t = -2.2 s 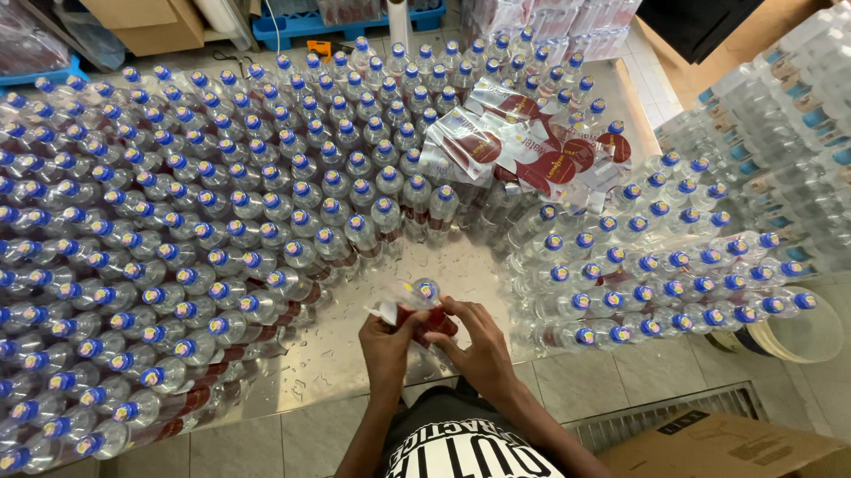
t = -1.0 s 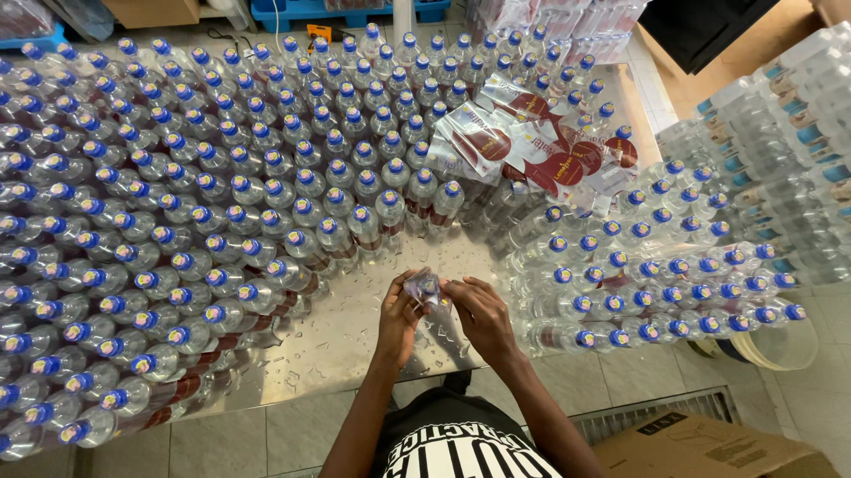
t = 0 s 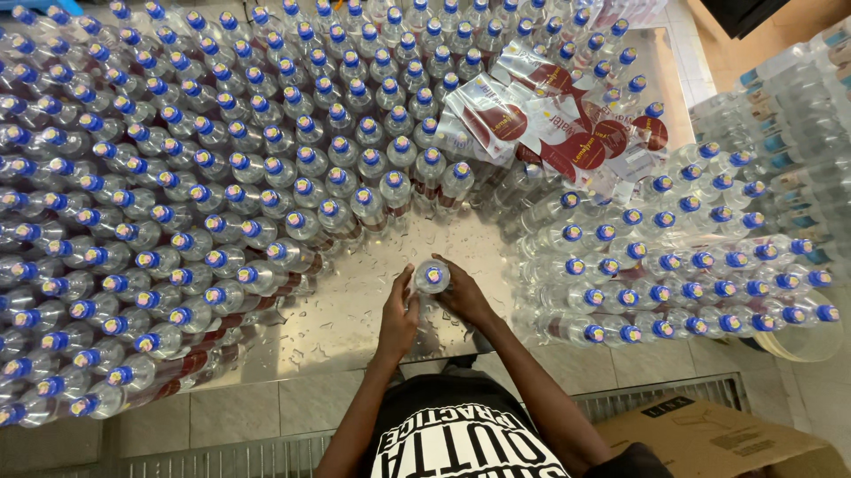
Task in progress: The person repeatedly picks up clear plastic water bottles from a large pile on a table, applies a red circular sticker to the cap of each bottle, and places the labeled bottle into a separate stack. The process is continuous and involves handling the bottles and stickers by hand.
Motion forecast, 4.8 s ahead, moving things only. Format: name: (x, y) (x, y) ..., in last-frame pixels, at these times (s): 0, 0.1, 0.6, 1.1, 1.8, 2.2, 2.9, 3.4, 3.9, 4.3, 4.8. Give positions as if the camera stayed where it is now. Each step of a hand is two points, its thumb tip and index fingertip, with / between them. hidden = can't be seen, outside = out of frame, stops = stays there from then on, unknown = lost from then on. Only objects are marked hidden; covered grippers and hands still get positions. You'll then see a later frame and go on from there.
clear water bottle with blue cap: (432, 279) (433, 278) (431, 278) (403, 299) (185, 384) (169, 394) (186, 383) stops
clear water bottle with blue cap: (570, 329) (570, 329) (570, 329) (570, 329) (570, 329) (570, 329) (570, 329) (570, 329) (525, 329) (440, 305) (440, 312)
red and white label sleeve: (432, 281) (433, 280) (431, 281) (408, 301) (217, 372) (204, 383) (217, 374) stops
red and white label sleeve: hidden hidden hidden hidden hidden hidden (481, 130) (416, 287) (419, 302) (408, 293) (431, 305)
left hand: (416, 296)/(413, 265) (425, 290)/(420, 263) (433, 290)/(419, 259) (421, 310)/(394, 277) (209, 376)/(153, 379) (199, 377)/(134, 405) (324, 345)/(294, 336) (417, 285)/(413, 269) (429, 303)/(415, 291) (432, 300)/(409, 284) (433, 341)/(423, 281)
right hand: (427, 296)/(431, 256) (428, 297)/(431, 260) (429, 297)/(431, 263) (401, 315)/(399, 284) (365, 340)/(353, 309) (396, 323)/(386, 300) (490, 149)/(488, 140) (491, 334)/(493, 311) (524, 325)/(539, 321) (432, 309)/(439, 288) (442, 309)/(443, 291)

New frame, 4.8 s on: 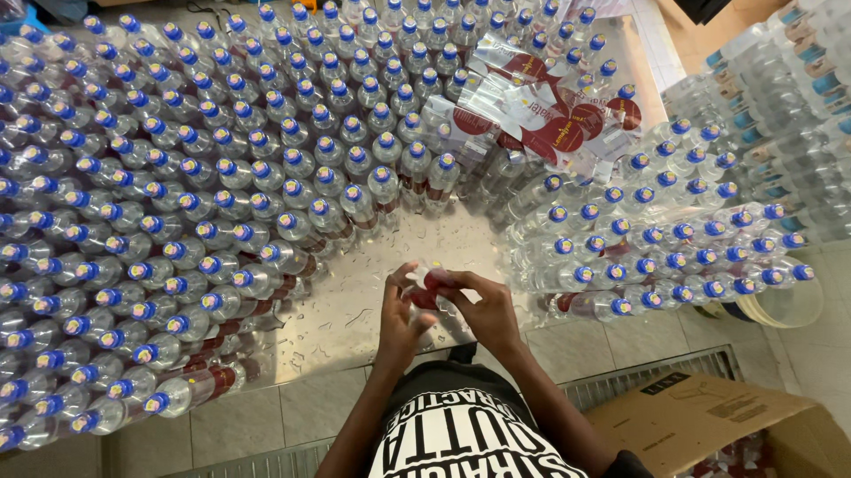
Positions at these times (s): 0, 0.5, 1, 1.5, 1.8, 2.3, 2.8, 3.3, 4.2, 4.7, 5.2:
clear water bottle with blue cap: (428, 295) (428, 295) (428, 295) (441, 283) (439, 284) (436, 288) (286, 348) (203, 357) stops
clear water bottle with blue cap: (543, 251) (543, 251) (543, 251) (543, 251) (543, 251) (543, 251) (543, 251) (543, 251) (543, 251) (543, 251) (497, 268)
red and white label sleeve: (425, 289) (443, 306) (439, 293) (441, 290) (437, 293) (435, 295) (301, 346) (229, 352) hidden hidden hidden
red and white label sleeve: hidden hidden hidden hidden hidden hidden hidden hidden (516, 123) (442, 277) (420, 286)
left hand: (430, 322)/(416, 268) (417, 293)/(419, 283) (421, 307)/(421, 277) (418, 305)/(418, 274) (441, 297)/(425, 266) (450, 294)/(436, 271) (305, 344)/(280, 338) (239, 350)/(172, 362) (289, 321)/(251, 319) (438, 275)/(439, 265) (429, 284)/(414, 273)
right hand: (436, 293)/(436, 275) (463, 302)/(448, 285) (450, 307)/(441, 263) (424, 300)/(445, 264) (429, 301)/(438, 274) (421, 299)/(430, 280) (367, 329)/(360, 287) (407, 314)/(394, 286) (539, 156)/(530, 148) (511, 274)/(511, 261) (493, 267)/(508, 255)

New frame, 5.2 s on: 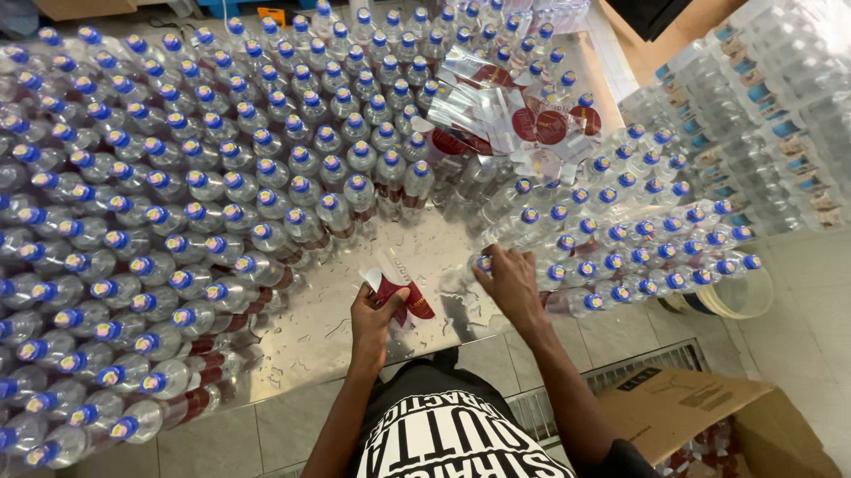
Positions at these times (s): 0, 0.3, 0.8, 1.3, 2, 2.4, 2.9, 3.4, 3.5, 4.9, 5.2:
clear water bottle with blue cap: (472, 270) (416, 294) (410, 297) (410, 297) (410, 297) (410, 297) (410, 297) (408, 295) (411, 294) (410, 299) (333, 329)
red and white label sleeve: (398, 291) (386, 286) (394, 292) (411, 286) (423, 317) (418, 309) (408, 303) (409, 298) (411, 297) (410, 304) (340, 330)
left hand: (407, 288)/(392, 279) (402, 292)/(377, 275) (400, 287)/(400, 264) (415, 289)/(395, 279) (400, 300)/(398, 290) (397, 290)/(386, 281) (390, 296)/(394, 287) (401, 317)/(390, 286) (406, 319)/(390, 286) (415, 307)/(400, 281) (343, 338)/(322, 314)
right hand: (469, 269)/(482, 257) (412, 307)/(414, 284) (407, 298)/(412, 265) (411, 305)/(424, 271) (440, 303)/(431, 300) (435, 293)/(424, 285) (425, 302)/(412, 280) (419, 312)/(417, 276) (421, 311)/(421, 275) (401, 317)/(404, 295) (347, 346)/(337, 313)

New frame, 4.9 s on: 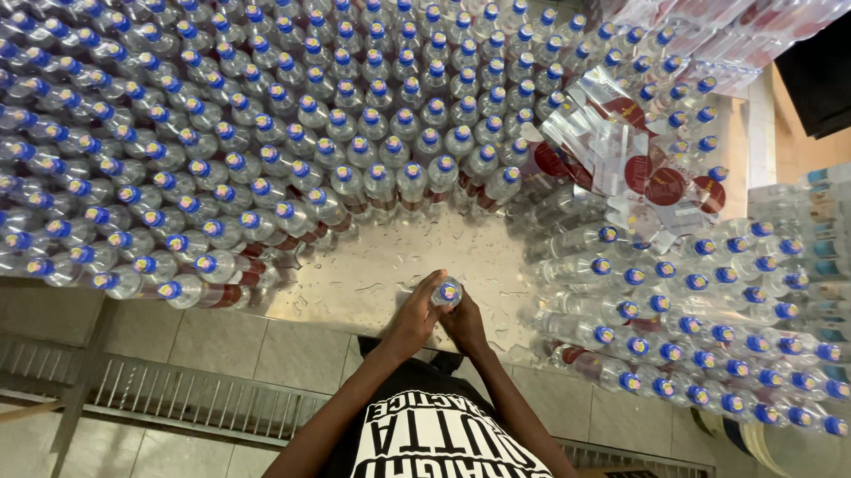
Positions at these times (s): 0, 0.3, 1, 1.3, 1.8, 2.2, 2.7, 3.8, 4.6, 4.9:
clear water bottle with blue cap: (448, 295) (371, 289) (261, 262) stops
clear water bottle with blue cap: hidden hidden hidden (580, 266) (484, 276) (479, 281) stops
red and white label sleeve: (445, 299) (373, 293) (276, 263) hidden hidden hidden hidden hidden hidden hidden
red and white label sleeve: hidden hidden hidden hidden (556, 160) (552, 159) (456, 261) (478, 291) (485, 275) (476, 286)
left hand: (450, 305)/(446, 274) (373, 302)/(364, 272) (265, 289)/(225, 285) (324, 289)/(301, 281) (458, 304)/(446, 271) (433, 302)/(427, 275) (441, 266)/(437, 247) (456, 273)/(458, 262) (454, 295)/(465, 266) (458, 293)/(463, 262)
right hand: (432, 307)/(443, 288) (372, 309)/(376, 277) (401, 264)/(407, 243) (576, 264)/(601, 257) (473, 283)/(490, 268) (551, 168)/(558, 159) (451, 316)/(452, 301) (501, 308)/(503, 294) (467, 298)/(492, 266) (462, 290)/(487, 271)

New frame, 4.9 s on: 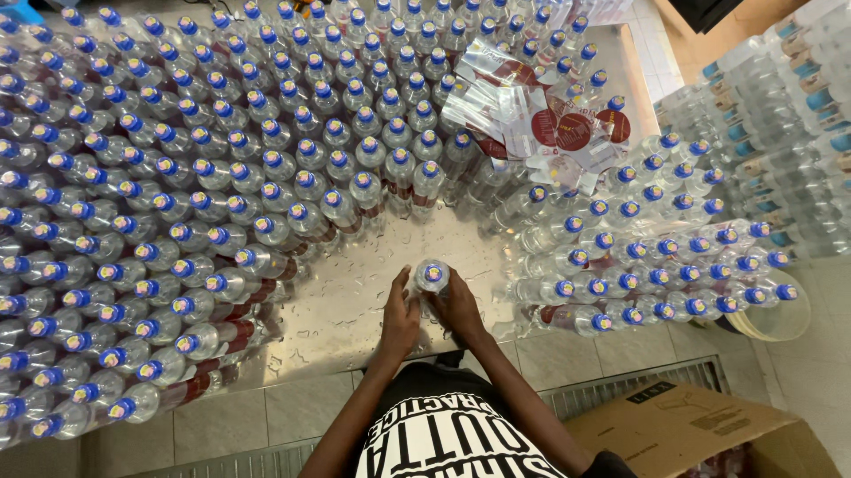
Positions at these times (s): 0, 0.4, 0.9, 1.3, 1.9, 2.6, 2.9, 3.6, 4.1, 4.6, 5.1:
clear water bottle with blue cap: (432, 278) (433, 275) (369, 306) (243, 318) hidden hidden hidden hidden hidden hidden hidden
clear water bottle with blue cap: hidden hidden hidden hidden hidden hidden hidden (446, 235) (409, 280) stops
red and white label sleeve: (432, 283) (433, 280) (369, 312) (263, 315) hidden hidden hidden hidden hidden hidden hidden
red and white label sleeve: hidden hidden hidden hidden (507, 148) (485, 157) (358, 257) (260, 310) (322, 338) (349, 348) (382, 292)
left hand: (417, 296)/(411, 265) (446, 279)/(434, 254) (376, 313)/(360, 291) (276, 349)/(248, 345) (316, 322)/(303, 311) (421, 296)/(430, 282) (373, 273)/(363, 251) (366, 300)/(355, 286) (416, 319)/(397, 280) (383, 294)/(394, 285) (387, 285)/(385, 270)
right hand: (422, 292)/(439, 264) (422, 294)/(434, 266) (376, 325)/(372, 291) (280, 334)/(269, 303) (514, 155)/(517, 139) (499, 195)/(497, 187) (445, 251)/(444, 236) (424, 242)/(462, 225) (404, 319)/(409, 291) (429, 309)/(417, 288) (429, 285)/(422, 260)

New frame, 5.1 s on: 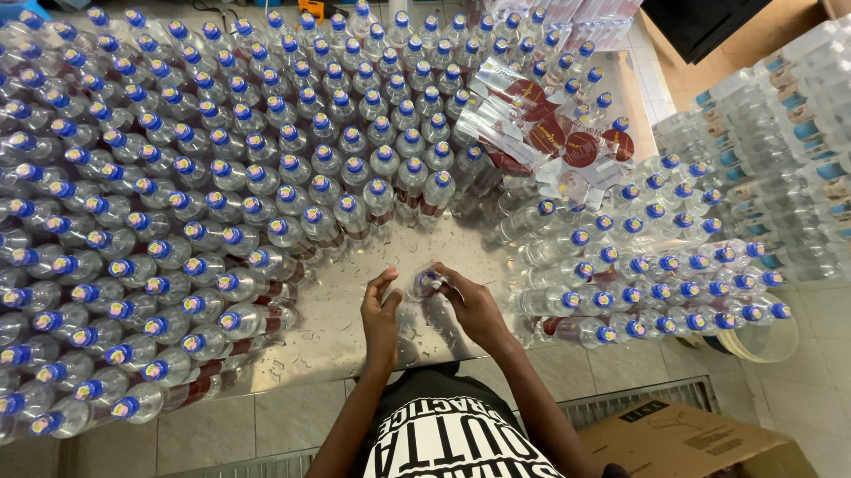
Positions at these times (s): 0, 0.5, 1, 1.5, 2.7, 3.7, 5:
clear water bottle with blue cap: (425, 284) (428, 282) (426, 281) (342, 305) (305, 288) stops
clear water bottle with blue cap: hidden hidden hidden hidden (486, 252) (444, 289) (444, 289)
red and white label sleeve: (428, 283) (429, 271) (422, 279) (323, 311) (324, 291) stops
red and white label sleeve: hidden hidden hidden hidden (532, 135) (496, 127) (446, 306)
left hand: (400, 289)/(399, 274) (406, 306)/(407, 276) (433, 292)/(421, 265) (360, 317)/(336, 290) (462, 312)/(433, 273) (406, 305)/(376, 273) (412, 290)/(423, 284)
right hand: (443, 290)/(436, 265) (414, 299)/(436, 259) (412, 301)/(423, 274) (359, 319)/(359, 286) (471, 254)/(479, 248) (496, 126)/(504, 126) (460, 308)/(463, 299)

